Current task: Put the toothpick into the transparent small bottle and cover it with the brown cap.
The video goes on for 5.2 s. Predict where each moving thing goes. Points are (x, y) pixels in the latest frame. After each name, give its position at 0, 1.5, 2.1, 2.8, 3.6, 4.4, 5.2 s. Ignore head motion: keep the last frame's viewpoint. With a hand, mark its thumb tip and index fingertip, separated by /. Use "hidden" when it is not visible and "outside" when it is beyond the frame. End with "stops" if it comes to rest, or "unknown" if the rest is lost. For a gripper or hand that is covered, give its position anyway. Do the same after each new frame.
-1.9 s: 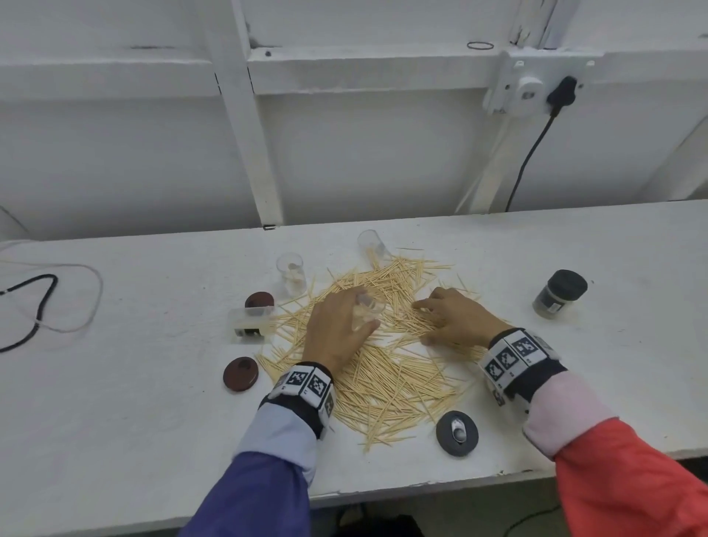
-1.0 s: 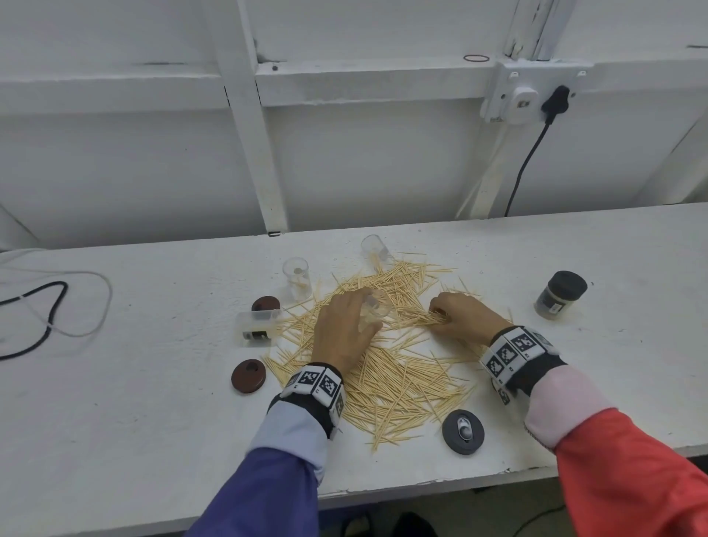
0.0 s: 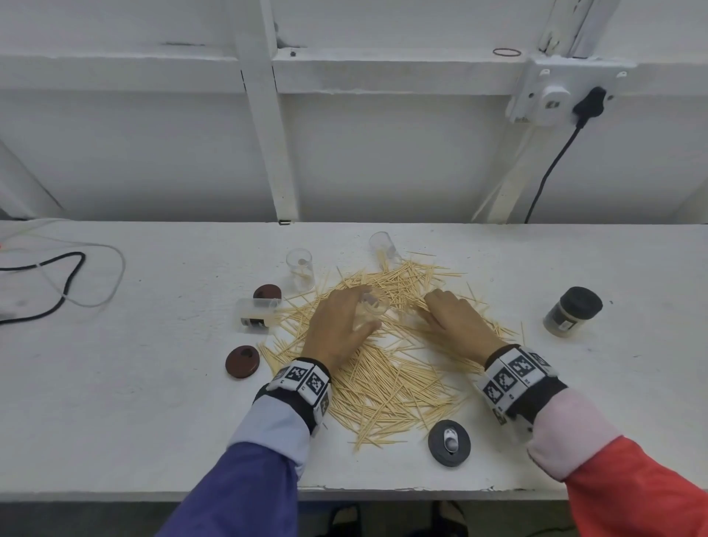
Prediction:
small transparent bottle: (368, 309) (369, 312) (371, 310) (365, 301) (369, 305) (368, 303) (360, 293)
bunch of toothpicks: (425, 314) (410, 262) (396, 255) (383, 276) (381, 280) (376, 293) (366, 289)
left hand: (381, 319)/(370, 289) (385, 321)/(374, 292) (389, 320)/(376, 295) (385, 307)/(364, 278) (384, 314)/(372, 282) (378, 316)/(370, 287) (364, 305)/(360, 271)
right hand: (419, 308)/(431, 317) (398, 255)/(398, 266) (387, 244)/(381, 262) (369, 272)/(370, 278) (373, 278)/(362, 272) (376, 296)/(379, 284) (362, 302)/(369, 269)

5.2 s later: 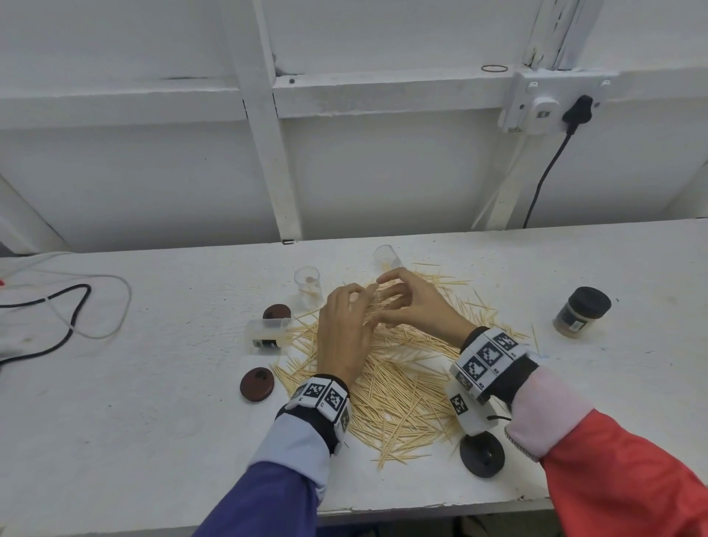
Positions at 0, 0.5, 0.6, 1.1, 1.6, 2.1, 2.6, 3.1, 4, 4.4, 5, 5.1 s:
small transparent bottle: (371, 307) (371, 309) (371, 311) (373, 314) (376, 316) (377, 317) (377, 317) (378, 318) stops
bunch of toothpicks: (377, 302) (379, 307) (378, 310) (379, 313) (381, 315) (383, 317) (383, 316) (384, 318) (382, 320) (383, 319) hidden hidden
bunch of toothpicks: hidden hidden hidden (444, 342) (444, 342) (444, 342) (450, 342) (443, 339) (428, 317) (424, 283) (403, 280) (398, 282)
left hand: (375, 319)/(370, 285) (375, 326)/(365, 285) (374, 326)/(369, 290) (377, 325)/(369, 296) (379, 327)/(370, 297) (380, 328)/(372, 298) (380, 329)/(372, 300) (382, 329)/(373, 299) (382, 327)/(372, 299) (385, 328)/(373, 308) (392, 331)/(375, 311) (391, 330)/(374, 313)
right hand: (375, 315)/(379, 283) (383, 326)/(386, 292) (382, 325)/(382, 293) (438, 363)/(430, 326) (445, 360)/(449, 322) (452, 367)/(452, 317) (453, 355)/(446, 329) (456, 340)/(457, 339) (428, 320)/(436, 324) (412, 275)/(418, 287) (402, 264)/(382, 283) (397, 266)/(378, 286)

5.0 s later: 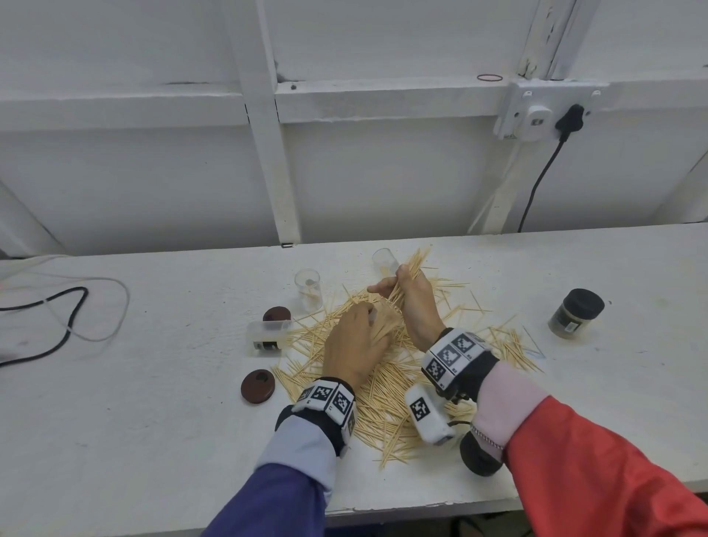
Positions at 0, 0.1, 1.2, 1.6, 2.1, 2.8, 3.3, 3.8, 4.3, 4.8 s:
small transparent bottle: (379, 324) (379, 325) (377, 317) (378, 316) (374, 312) (371, 311) (367, 313) stops
bunch of toothpicks: (404, 281) (400, 284) (388, 304) (384, 309) (385, 308) (381, 310) hidden hidden hidden hidden
left hand: (392, 332)/(375, 313) (391, 332)/(374, 314) (389, 323)/(370, 301) (392, 322)/(372, 300) (375, 328)/(368, 298) (376, 329)/(361, 287) (368, 326)/(361, 295) stops
right hand: (402, 267)/(381, 286) (397, 268)/(378, 288) (397, 273)/(378, 272) (389, 288)/(374, 280) (393, 278)/(376, 283) (379, 326)/(380, 294) (398, 338)/(392, 299) (405, 344)/(390, 294) (406, 334)/(404, 311) (415, 323)/(416, 323)

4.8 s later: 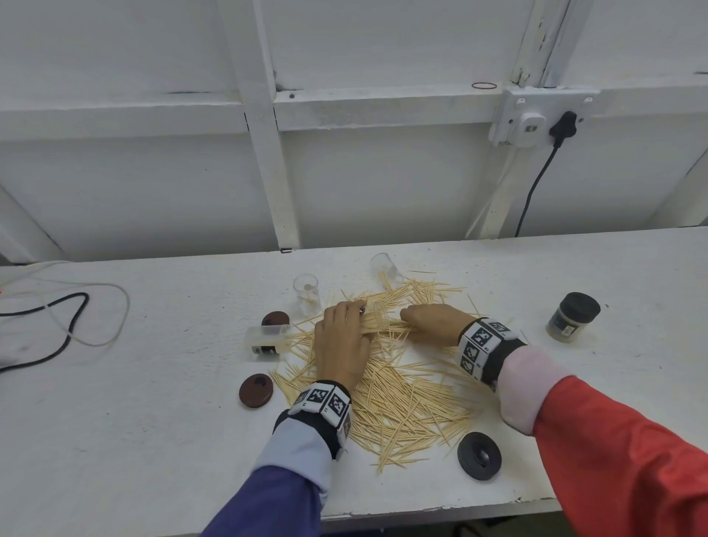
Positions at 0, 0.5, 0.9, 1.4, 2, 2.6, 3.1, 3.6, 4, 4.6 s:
bunch of toothpicks: (399, 324) (403, 322) (407, 314) (405, 296) (394, 317) (389, 314) (386, 311) stops
right hand: (412, 327)/(414, 327) (416, 330)/(403, 315) (417, 322)/(418, 319) (418, 307)/(418, 308) (402, 322)/(409, 323) (406, 328)/(387, 309) (396, 313)/(386, 312) (393, 304)/(384, 300) (392, 302)/(382, 296) (397, 303)/(387, 302)

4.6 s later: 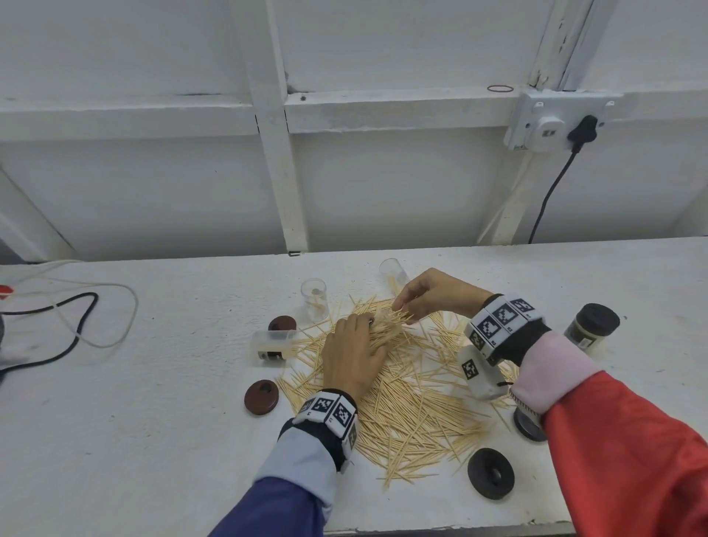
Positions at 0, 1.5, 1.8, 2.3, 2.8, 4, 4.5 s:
left hand: (387, 338)/(371, 313) (392, 337)/(372, 313) (391, 338)/(372, 312) (395, 341)/(377, 314) (386, 331)/(366, 313) (395, 329)/(372, 302) (392, 336)/(367, 298)
right hand: (407, 311)/(396, 310) (394, 299)/(393, 303) (406, 344)/(394, 315) (404, 311)/(394, 306) (389, 308)/(373, 294) (378, 315)/(375, 299) (394, 337)/(389, 304)

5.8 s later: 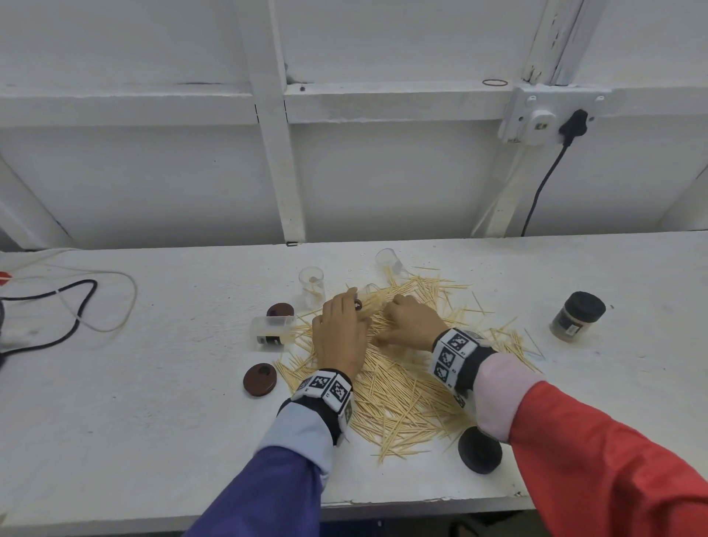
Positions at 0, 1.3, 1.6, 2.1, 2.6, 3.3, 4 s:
small transparent bottle: (364, 308) (368, 314) (375, 316) (372, 310) (379, 314) stops
bunch of toothpicks: (381, 322) (400, 295) (391, 300) (391, 299) (395, 299) (394, 296) (393, 289)
left hand: (366, 317)/(353, 288) (360, 321)/(355, 291) (370, 322)/(365, 293) (371, 316)/(362, 286) (378, 320)/(372, 291) (382, 320)/(368, 293) (386, 318)/(369, 292)
right hand: (371, 337)/(388, 321) (411, 304)/(424, 309) (401, 307)/(414, 310) (404, 305)/(412, 310) (405, 301)/(414, 304) (409, 311)/(390, 292) (396, 296)/(389, 280)

